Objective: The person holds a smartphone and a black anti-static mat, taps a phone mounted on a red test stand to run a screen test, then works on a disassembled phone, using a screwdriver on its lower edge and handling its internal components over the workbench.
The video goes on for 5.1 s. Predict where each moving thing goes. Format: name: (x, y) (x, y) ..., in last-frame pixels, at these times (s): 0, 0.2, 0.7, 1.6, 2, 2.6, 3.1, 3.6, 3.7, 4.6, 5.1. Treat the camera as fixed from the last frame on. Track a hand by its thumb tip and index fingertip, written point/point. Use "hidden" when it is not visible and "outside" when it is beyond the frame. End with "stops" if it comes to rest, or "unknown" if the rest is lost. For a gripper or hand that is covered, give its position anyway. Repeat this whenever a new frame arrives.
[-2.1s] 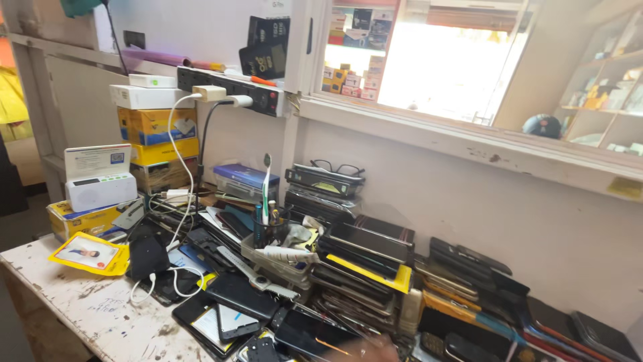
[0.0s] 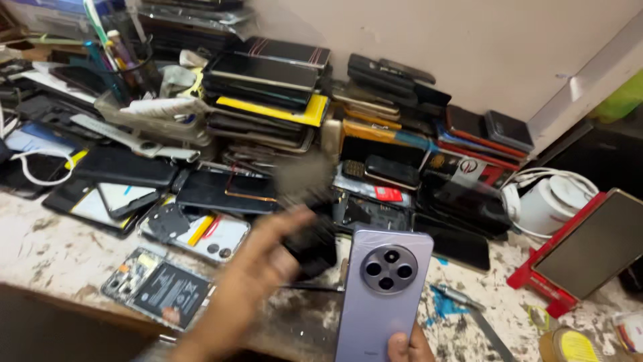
lavender Redmi smartphone: (382, 300) (350, 326) (358, 349) (315, 316) (318, 313) (334, 332) (333, 316) (338, 350) (330, 342) (318, 316) (318, 316)
black anti-static screen protector sheet: (305, 216) (398, 300) (411, 351) outside (457, 344) (402, 313) (447, 347) (407, 336) (399, 326) (374, 305) (375, 307)
left hand: (282, 240)/(301, 202) (346, 310)/(372, 288) (362, 337)/(389, 327) (310, 293)/(341, 289) (312, 293)/(344, 287) (328, 309)/(362, 310) (314, 284)/(361, 283) (326, 321)/(365, 315) (320, 317)/(359, 317) (312, 291)/(354, 295) (313, 293)/(356, 295)
right hand: (403, 340)/(387, 308) (387, 351)/(367, 317) (420, 316)/(402, 305) (452, 337)/(441, 294) (458, 320)/(445, 290) (405, 302)/(401, 281) (434, 318)/(432, 303) (412, 301)/(406, 286) (437, 298)/(430, 278) (579, 248)/(599, 232) (592, 244)/(597, 234)

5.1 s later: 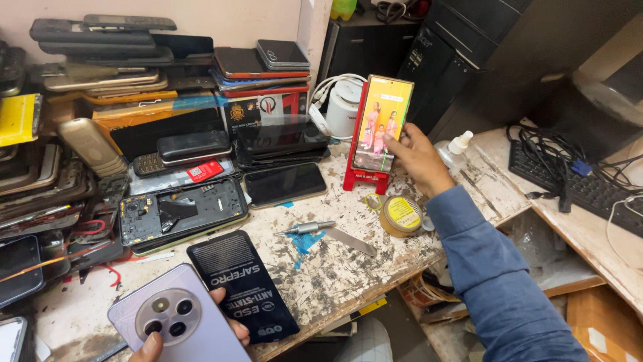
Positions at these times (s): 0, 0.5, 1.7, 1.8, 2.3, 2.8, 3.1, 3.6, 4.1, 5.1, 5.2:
left hand: (158, 328)/(224, 287) (161, 328)/(225, 286) (158, 321)/(226, 282) (159, 323)/(227, 282) (159, 321)/(228, 281) (154, 315)/(226, 278) (142, 317)/(228, 272) (140, 315)/(229, 270) (140, 316)/(227, 273) (149, 316)/(226, 273) (150, 313)/(226, 272)
right hand: (378, 132)/(381, 121) (371, 145)/(381, 123) (378, 139)/(397, 110) (380, 135)/(400, 109) (356, 161)/(411, 103) (384, 148)/(392, 114) (390, 130)/(388, 116) (391, 125)/(385, 123) (388, 128)/(385, 124) (378, 145)/(393, 113) (380, 139)/(392, 112)

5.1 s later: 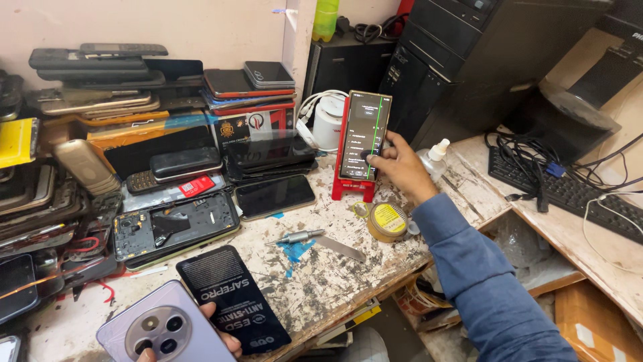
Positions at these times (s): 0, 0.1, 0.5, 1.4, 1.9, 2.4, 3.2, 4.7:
left hand: (143, 329)/(220, 285) (144, 326)/(220, 284) (139, 328)/(222, 283) (137, 327)/(221, 284) (132, 327)/(219, 282) (138, 325)/(222, 282) (133, 325)/(221, 281) (173, 303)/(217, 276)
right hand: (363, 155)/(376, 125) (365, 150)/(375, 124) (367, 145)/(376, 122) (364, 152)/(378, 121) (367, 133)/(372, 121) (377, 127)/(372, 124) (363, 147)/(374, 122) (375, 133)/(371, 128)

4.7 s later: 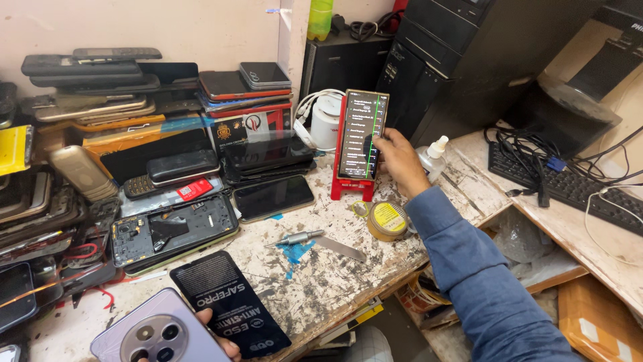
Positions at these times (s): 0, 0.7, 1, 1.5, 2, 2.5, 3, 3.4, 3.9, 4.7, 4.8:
left hand: (173, 308)/(217, 280) (132, 333)/(220, 288) (129, 331)/(217, 289) (136, 332)/(219, 293) (132, 334)/(216, 289) (150, 310)/(215, 282) (135, 325)/(214, 286) (136, 331)/(217, 290) (126, 336)/(212, 288) (136, 329)/(208, 290) (136, 332)/(207, 293)
right hand: (373, 133)/(369, 128) (371, 136)/(371, 128) (368, 143)/(372, 126) (366, 150)/(374, 127) (366, 141)/(370, 126) (367, 139)/(371, 128) (365, 142)/(370, 126) (371, 136)/(372, 127) (363, 144)/(370, 129) (375, 149)/(371, 126) (376, 151)/(375, 126)

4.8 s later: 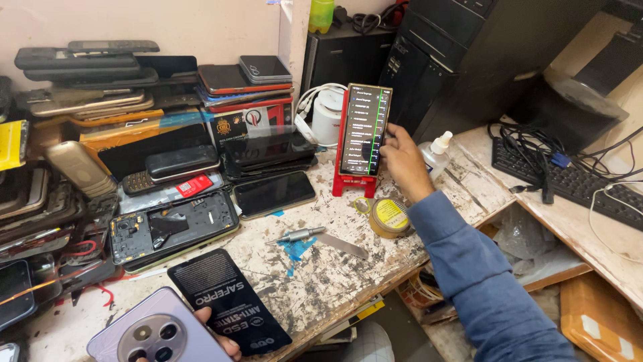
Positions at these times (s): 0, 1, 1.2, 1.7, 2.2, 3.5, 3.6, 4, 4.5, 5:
lavender Redmi smartphone: (165, 357) (169, 358) (169, 358) (166, 361) outside (181, 345) (184, 343) (166, 357) outside outside
black anti-static screen protector sheet: (227, 302) (232, 302) (231, 302) (229, 304) (232, 299) (308, 255) (309, 257) (299, 286) (266, 283) (273, 299)
left hand: (139, 328)/(211, 288) (133, 344)/(218, 290) (127, 338)/(214, 286) (132, 345)/(212, 294) (150, 351)/(213, 306) (123, 338)/(192, 293) (128, 342)/(192, 297) (121, 348)/(180, 302) (96, 345)/(166, 291) (96, 349)/(156, 304)
right hand: (379, 143)/(378, 118) (359, 196)/(353, 188) (355, 195)/(351, 186) (347, 207)/(342, 197) (271, 308)/(264, 289) (289, 281)/(285, 263) (293, 278)/(283, 271) (265, 328)/(267, 329) (259, 320)/(260, 324) (254, 341)/(257, 340)

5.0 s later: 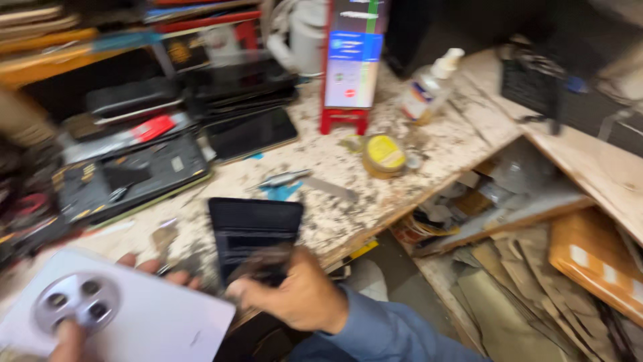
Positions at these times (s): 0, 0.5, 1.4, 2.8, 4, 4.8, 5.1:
lavender Redmi smartphone: (121, 324) (136, 309) (138, 308) (137, 308) (151, 301) (130, 306) (134, 309)
black anti-static screen protector sheet: (255, 246) (293, 228) (296, 241) (290, 219) (252, 212) (267, 235) (270, 245)
left hand: (60, 307)/(129, 255) (73, 315)/(139, 248) (88, 313)/(150, 248) (89, 314)/(155, 249) (99, 298)/(168, 244) (62, 318)/(129, 249) (66, 327)/(125, 253)
right hand: (236, 289)/(240, 287) (253, 285)/(252, 280) (255, 285)/(255, 277) (258, 285)/(255, 273) (245, 281)/(245, 280) (245, 299)/(249, 291) (240, 328)/(242, 317)

